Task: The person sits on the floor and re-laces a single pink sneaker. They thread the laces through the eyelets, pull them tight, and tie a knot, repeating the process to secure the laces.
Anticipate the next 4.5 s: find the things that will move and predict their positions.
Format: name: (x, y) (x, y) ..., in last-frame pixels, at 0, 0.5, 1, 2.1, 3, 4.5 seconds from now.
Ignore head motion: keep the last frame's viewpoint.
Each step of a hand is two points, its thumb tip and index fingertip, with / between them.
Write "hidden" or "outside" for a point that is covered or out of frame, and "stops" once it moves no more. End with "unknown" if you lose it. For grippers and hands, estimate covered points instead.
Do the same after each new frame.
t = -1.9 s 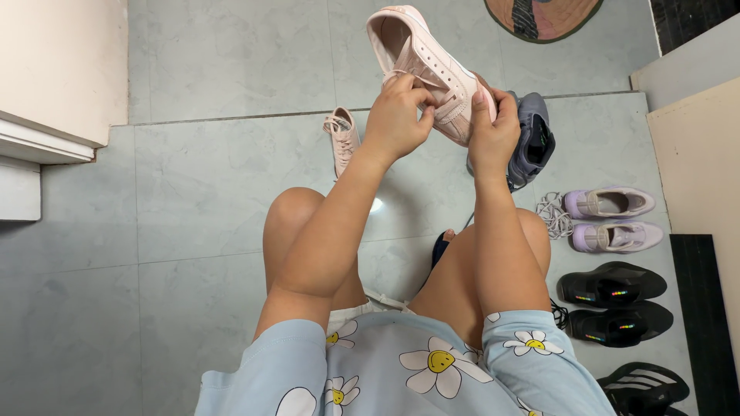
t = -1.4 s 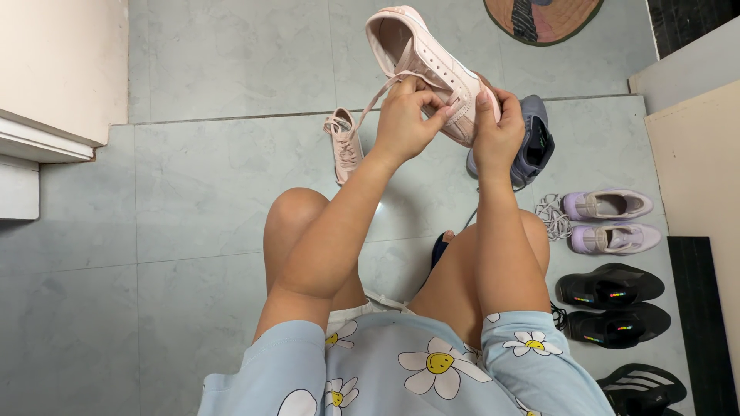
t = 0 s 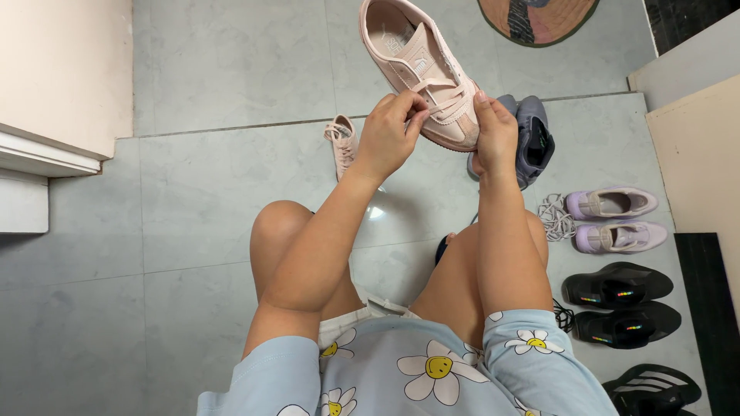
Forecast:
pink sneaker: (425, 67) (432, 69) (485, 60) (418, 64) (423, 63) (444, 67)
pink shoelace: (437, 99) (444, 97) (445, 90) (421, 98) (453, 107) (440, 90)
left hand: (427, 112)/(422, 109) (428, 114)/(426, 107) (351, 105)/(350, 105) (436, 143)/(448, 127) (445, 124)/(438, 100) (417, 90)/(418, 82)
right hand: (484, 94)/(469, 96) (490, 92)/(470, 92) (524, 95)/(503, 94) (457, 112)/(458, 92) (450, 120)/(448, 106) (471, 110)/(472, 95)

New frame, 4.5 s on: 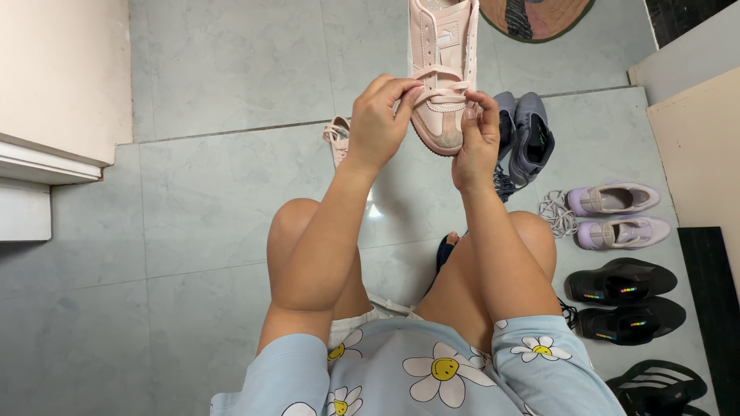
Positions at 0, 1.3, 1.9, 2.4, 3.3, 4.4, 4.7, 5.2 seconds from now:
pink sneaker: (443, 67) (426, 68) (432, 69) (437, 67) (423, 67) (432, 146) (434, 140) (428, 147)
pink shoelace: (439, 90) (435, 105) (433, 106) (439, 108) (427, 112) (437, 157) (439, 153) (428, 154)
left hand: (417, 90)/(417, 83) (424, 117)/(428, 102) (415, 115)/(415, 108) (426, 117)/(424, 103) (422, 105)/(419, 105) (420, 158)/(420, 154) (422, 156)/(427, 144) (368, 92)/(364, 91)
right hand: (470, 110)/(471, 95) (463, 117)/(458, 109) (466, 115)/(460, 107) (473, 114)/(470, 102) (452, 122)/(444, 110) (468, 143)/(455, 139) (473, 143)/(455, 137) (476, 149)/(459, 142)

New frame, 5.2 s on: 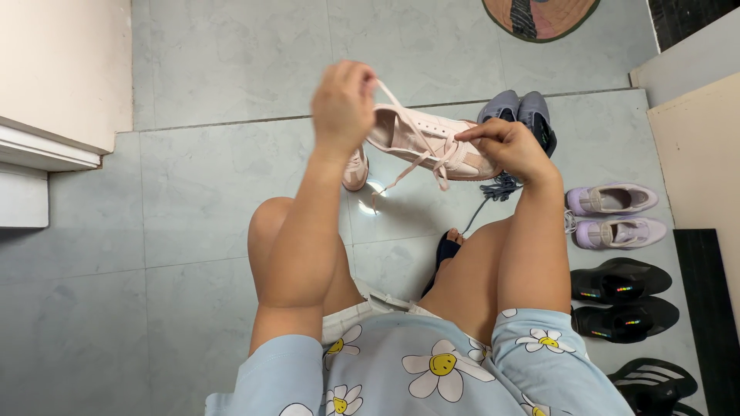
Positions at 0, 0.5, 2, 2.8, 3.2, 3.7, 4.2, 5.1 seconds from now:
pink sneaker: (430, 141) (437, 127) (435, 109) (424, 109) (426, 114) (434, 131) (458, 118) (501, 115)
pink shoelace: (430, 148) (441, 140) (445, 127) (436, 128) (426, 130) (444, 144) (456, 129) (492, 122)
left hand: (371, 83)/(367, 82) (412, 135)/(424, 125) (435, 133)/(429, 119) (432, 146)/(421, 129) (408, 107)/(391, 94) (422, 103)/(426, 116) (413, 107)/(426, 115) (452, 134)/(457, 141)
right hand: (478, 143)/(461, 136) (477, 134)/(462, 125) (473, 123)/(482, 101) (474, 116)/(484, 103) (475, 117)/(488, 102) (488, 113)/(496, 111) (507, 100)/(529, 83) (555, 90)/(548, 79)

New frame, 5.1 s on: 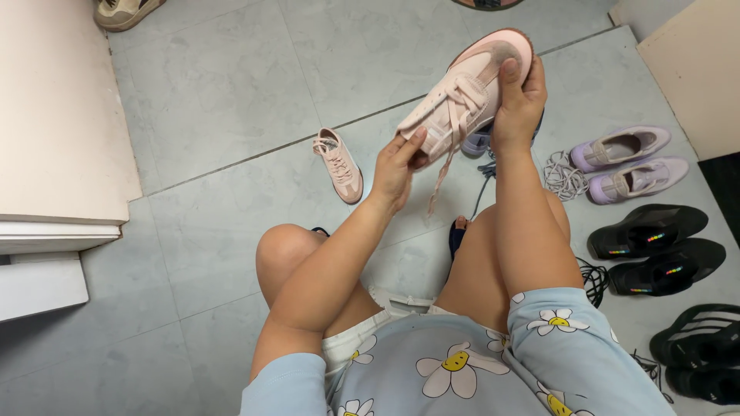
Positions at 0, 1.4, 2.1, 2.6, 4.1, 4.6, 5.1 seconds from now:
pink sneaker: (465, 99) (440, 84) (442, 76) (431, 70) (375, 121) (411, 159) (406, 158)
pink shoelace: (458, 109) (450, 86) (442, 80) (433, 75) (450, 141) (417, 154) (403, 154)
left hand: (422, 130)/(431, 134) (416, 115)/(438, 100) (402, 111)/(427, 92) (393, 107)/(419, 89) (372, 132)/(377, 127) (413, 158)/(415, 154) (415, 162)/(415, 157)
right hand: (508, 63)/(502, 53) (464, 91)/(466, 90) (458, 103)/(459, 86) (452, 105)/(454, 86) (495, 84)/(511, 57) (409, 121)/(416, 100) (406, 147)/(399, 129)

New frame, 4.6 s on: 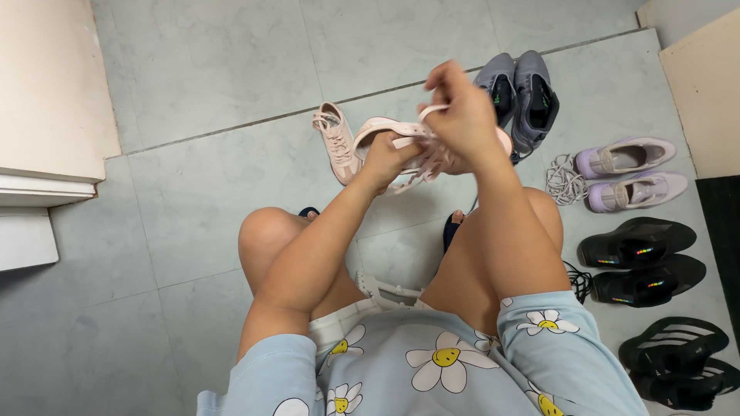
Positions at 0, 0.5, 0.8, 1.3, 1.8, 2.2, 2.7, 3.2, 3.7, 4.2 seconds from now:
pink sneaker: (421, 148) (415, 147) (406, 141) (404, 147) (420, 152) (421, 149) (413, 143) (423, 138) (423, 131) (419, 133)
pink shoelace: (430, 143) (415, 142) (450, 112) (410, 160) (427, 147) (434, 138) (404, 166) (444, 157) (440, 158) (435, 160)
left hand: (423, 148)/(425, 143) (425, 151)/(424, 146) (404, 131)/(405, 134) (411, 144)/(417, 138) (413, 141)/(416, 140) (403, 124)/(416, 137) (404, 123)/(412, 127) (421, 133)/(423, 133) (425, 134)/(427, 131) (426, 135)/(428, 129)
right hand: (426, 108)/(437, 86) (419, 136)/(414, 115) (473, 115)/(477, 78) (418, 145)/(406, 138) (435, 128)/(433, 120) (451, 116)/(452, 107) (422, 152)/(413, 145) (482, 105)/(480, 97) (469, 122)/(461, 112) (459, 123)/(457, 114)

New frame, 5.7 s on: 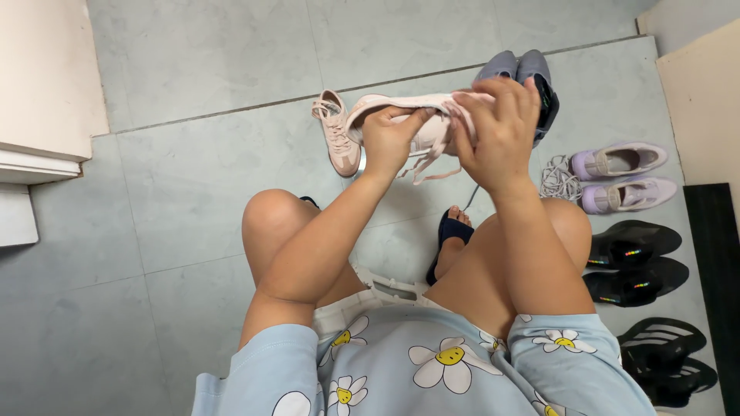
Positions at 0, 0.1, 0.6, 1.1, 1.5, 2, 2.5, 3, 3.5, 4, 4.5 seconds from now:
pink sneaker: (425, 120) (425, 111) (431, 100) (432, 136) (438, 124) (424, 83) (413, 79) (410, 70) (471, 74) (421, 76) (435, 73)
pink shoelace: (434, 148) (435, 143) (446, 95) (447, 143) (439, 144) (434, 110) (429, 115) (429, 99) (405, 72) (434, 107) (433, 90)
left hand: (428, 110)/(428, 107) (425, 105)/(425, 102) (434, 104)/(430, 98) (431, 104)/(421, 82) (432, 95)/(423, 87) (423, 100)/(419, 90) (416, 99)/(416, 92) (414, 89)/(412, 85) (260, 86)/(256, 86) (424, 97)/(406, 85) (365, 73)/(358, 78)
right hand: (455, 119)/(457, 109) (447, 116)/(457, 111) (438, 98)/(452, 104) (458, 105)/(471, 97) (481, 107)/(488, 101) (468, 97)/(489, 82) (457, 100)/(480, 79) (463, 92)/(480, 79) (516, 77)/(533, 72) (471, 87)/(491, 73) (491, 75)/(506, 66)

